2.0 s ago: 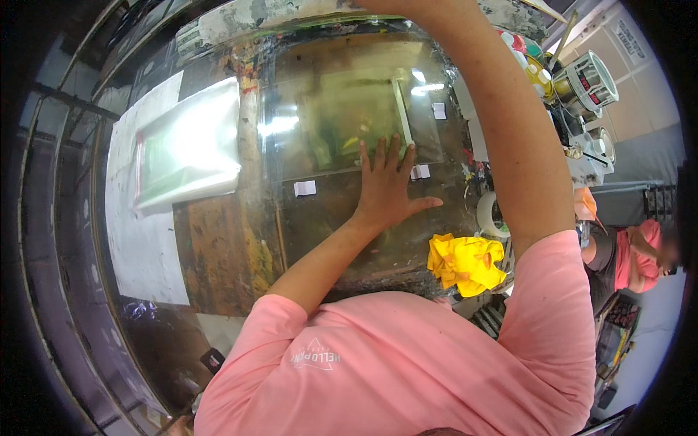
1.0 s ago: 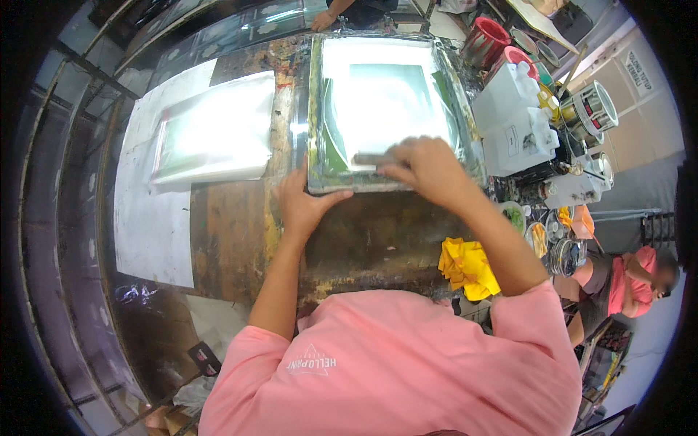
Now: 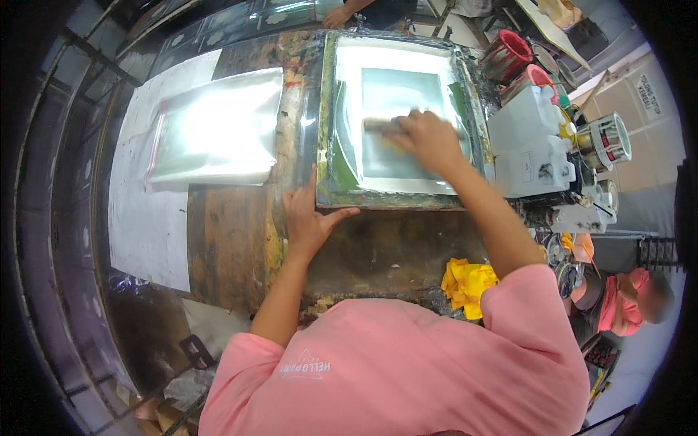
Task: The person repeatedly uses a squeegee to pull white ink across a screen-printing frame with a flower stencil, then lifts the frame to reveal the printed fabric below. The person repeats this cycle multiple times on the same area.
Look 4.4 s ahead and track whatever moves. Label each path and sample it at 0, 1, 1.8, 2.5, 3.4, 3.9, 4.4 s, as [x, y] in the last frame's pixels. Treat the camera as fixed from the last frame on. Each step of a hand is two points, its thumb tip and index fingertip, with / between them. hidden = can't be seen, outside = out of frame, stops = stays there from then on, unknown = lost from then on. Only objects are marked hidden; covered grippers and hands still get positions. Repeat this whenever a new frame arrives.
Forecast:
screen-printing frame with flower stencil: [398, 120] [416, 27] [398, 24] [414, 24] [417, 44] [426, 39] [403, 118]
wooden squeegee: [393, 125] hidden outside hidden hidden hidden [397, 179]
clear plastic sheet: hidden [427, 135] [255, 116] [241, 31] hidden hidden hidden
clear plastic sheet: hidden hidden hidden [215, 131] [392, 142] [391, 139] hidden
left hand: [352, 213]/[314, 166] [367, 189]/[333, 148] [233, 142]/[202, 129] [247, 131]/[244, 128] [439, 231]/[428, 172] [436, 196]/[413, 144] [356, 208]/[318, 166]
right hand: [389, 138]/[402, 125] outside outside outside/[454, 3] outside outside [397, 193]/[406, 178]

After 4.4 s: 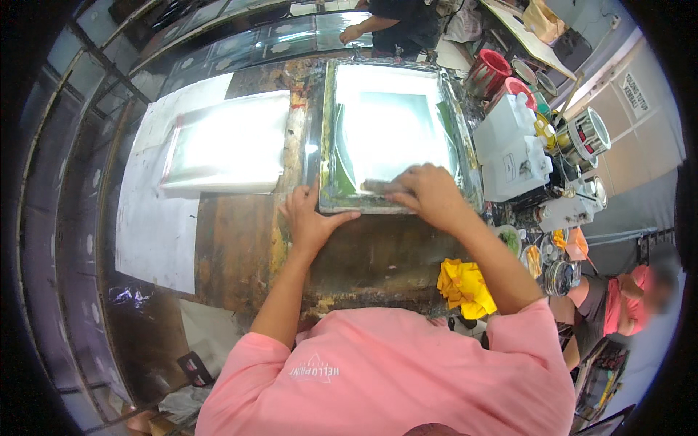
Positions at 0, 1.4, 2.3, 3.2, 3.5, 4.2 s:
screen-printing frame with flower stencil: [395, 133] [400, 130] [395, 43] [390, 45] [393, 54] [400, 53]
wooden squeegee: [390, 186] [394, 174] [397, 13] [402, 19] [397, 25] hidden
clear plastic sheet: hidden hidden [383, 133] [266, 117] [247, 63] hidden
clear plastic sheet: hidden hidden hidden hidden [226, 142] [384, 146]
left hand: [355, 216]/[321, 178] [356, 194]/[318, 163] [333, 146]/[306, 125] [269, 172]/[253, 159] [246, 155]/[246, 153] [441, 226]/[423, 175]
right hand: [391, 198]/[399, 185] [396, 183]/[409, 168] [401, 12]/[421, 5] [405, 21]/[424, 17] [403, 25]/[422, 16] [399, 13]/[425, 26]

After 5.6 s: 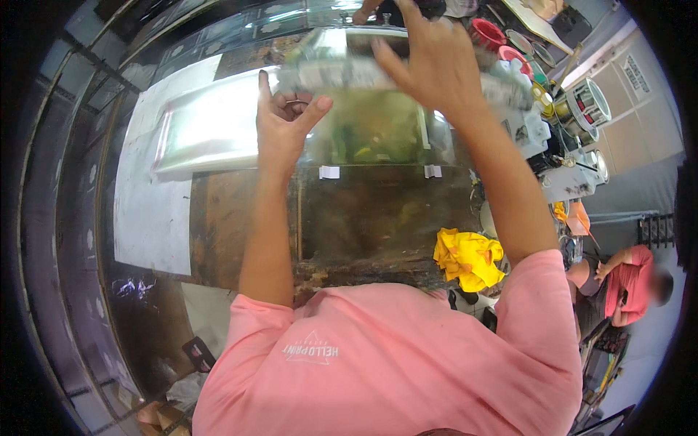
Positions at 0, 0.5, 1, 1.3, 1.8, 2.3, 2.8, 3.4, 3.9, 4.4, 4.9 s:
screen-printing frame with flower stencil: [387, 68] [384, 103] [384, 107] [381, 102] [390, 86] [374, 19] [368, 12] [374, 23] [380, 25] [393, 23] [387, 24]
wooden squeegee: [384, 44] [380, 167] [367, 57] [376, 101] [387, 107] outside outside outside outside hidden hidden
clear plastic sheet: [373, 129] [373, 129] [373, 129] [373, 129] [373, 129] [379, 114] [312, 93] [247, 86] [245, 16] hidden hidden
clear plastic sheet: hidden hidden hidden hidden hidden hidden hidden hidden [219, 117] [355, 112] [379, 119]
left hand: [332, 103]/[293, 81] [348, 195]/[313, 154] [351, 195]/[308, 147] [350, 192]/[307, 146] [340, 139]/[292, 112] [355, 175]/[316, 145] [250, 121]/[236, 105] [255, 138]/[234, 132] [242, 120]/[238, 125] [396, 180]/[373, 141] [436, 208]/[419, 152]
right hand: [376, 45]/[403, 8] [383, 180]/[386, 160] [366, 65]/[372, 58] [374, 111]/[380, 99] [382, 115]/[401, 101] outside outside outside outside outside outside

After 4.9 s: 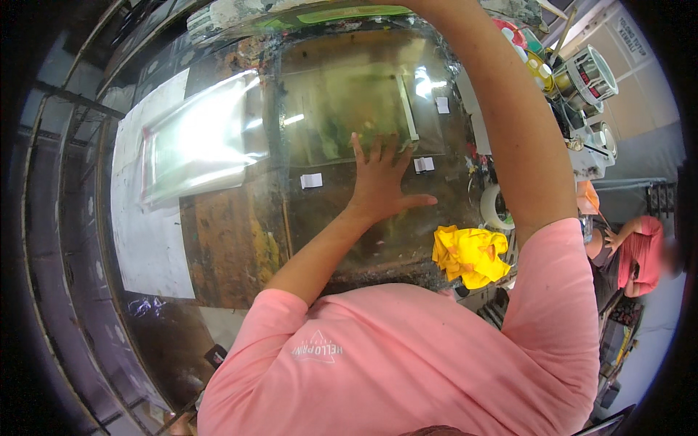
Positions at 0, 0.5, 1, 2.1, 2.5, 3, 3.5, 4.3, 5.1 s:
screen-printing frame with flower stencil: [338, 11] [333, 13] [360, 76] [359, 98] [363, 93] [340, 48] [310, 2] [319, 5] [325, 4]
wooden squeegee: hidden hidden [350, 83] [342, 55] [364, 147] [338, 21] outside outside outside
clear plastic sheet: [358, 114] [355, 116] [349, 152] [349, 152] [349, 152] [349, 152] [352, 111] [174, 136] [183, 120]
left hand: [431, 203]/[407, 143] [434, 206]/[413, 148] [311, 135]/[276, 110] [338, 198]/[285, 156] [335, 189]/[286, 154] [314, 134]/[246, 99] [352, 168]/[300, 136] [162, 170]/[134, 181] [246, 148]/[241, 144]
right hand: outside outside [338, 88]/[361, 57] [339, 62]/[349, 52] [360, 158]/[376, 139] [329, 26]/[359, 15] outside outside outside

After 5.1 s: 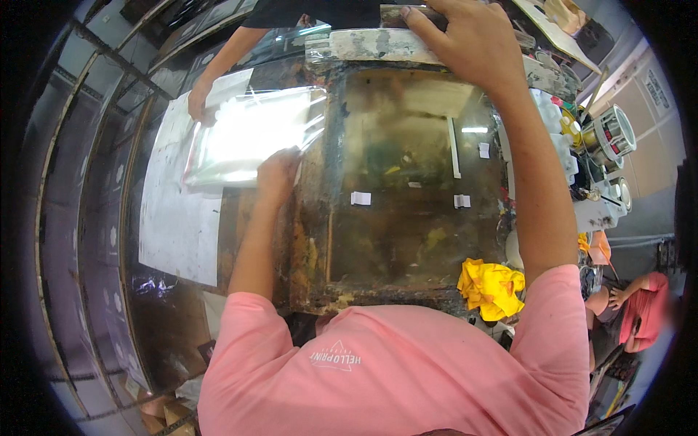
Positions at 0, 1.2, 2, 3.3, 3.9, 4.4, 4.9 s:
screen-printing frame with flower stencil: [414, 46] [417, 53] [416, 51] [415, 37] [422, 53] [421, 60] [424, 59]
clear plastic sheet: [267, 136] [281, 132] [276, 134] [389, 165] [410, 145] stops
left hand: [301, 156]/[296, 152] [321, 139]/[316, 136] [266, 131]/[279, 121] [250, 132]/[220, 130] [454, 211]/[437, 160] [458, 232]/[444, 177] [407, 155]/[370, 130]
right hand: [411, 15]/[442, 26] [410, 20]/[443, 32] [410, 18]/[442, 29] [409, 5]/[443, 18] [408, 5]/[438, 18] outside/[437, 9] [411, 14]/[447, 29]

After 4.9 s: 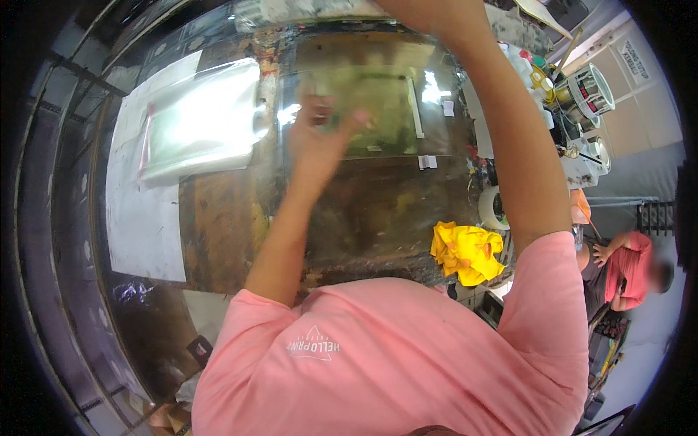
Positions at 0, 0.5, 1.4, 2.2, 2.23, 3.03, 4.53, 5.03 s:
screen-printing frame with flower stencil: [371, 11] [375, 92] [374, 94] [351, 19] [349, 16] outside outside [380, 43]
wooden squeegee: hidden [370, 161] [360, 79] outside outside outside hidden [364, 10]
clear plastic sheet: [365, 111] hidden hidden [368, 110] [368, 109] [217, 82] hidden hidden
left hand: [363, 117]/[321, 96] [337, 186]/[297, 147] [339, 188]/[291, 145] [347, 173]/[304, 141] [347, 165]/[304, 134] [214, 127]/[188, 116] [428, 190]/[405, 133] [334, 107]/[290, 77]
right hand: outside [367, 173]/[374, 155] [356, 89]/[363, 78] outside outside outside outside [353, 13]/[388, 9]

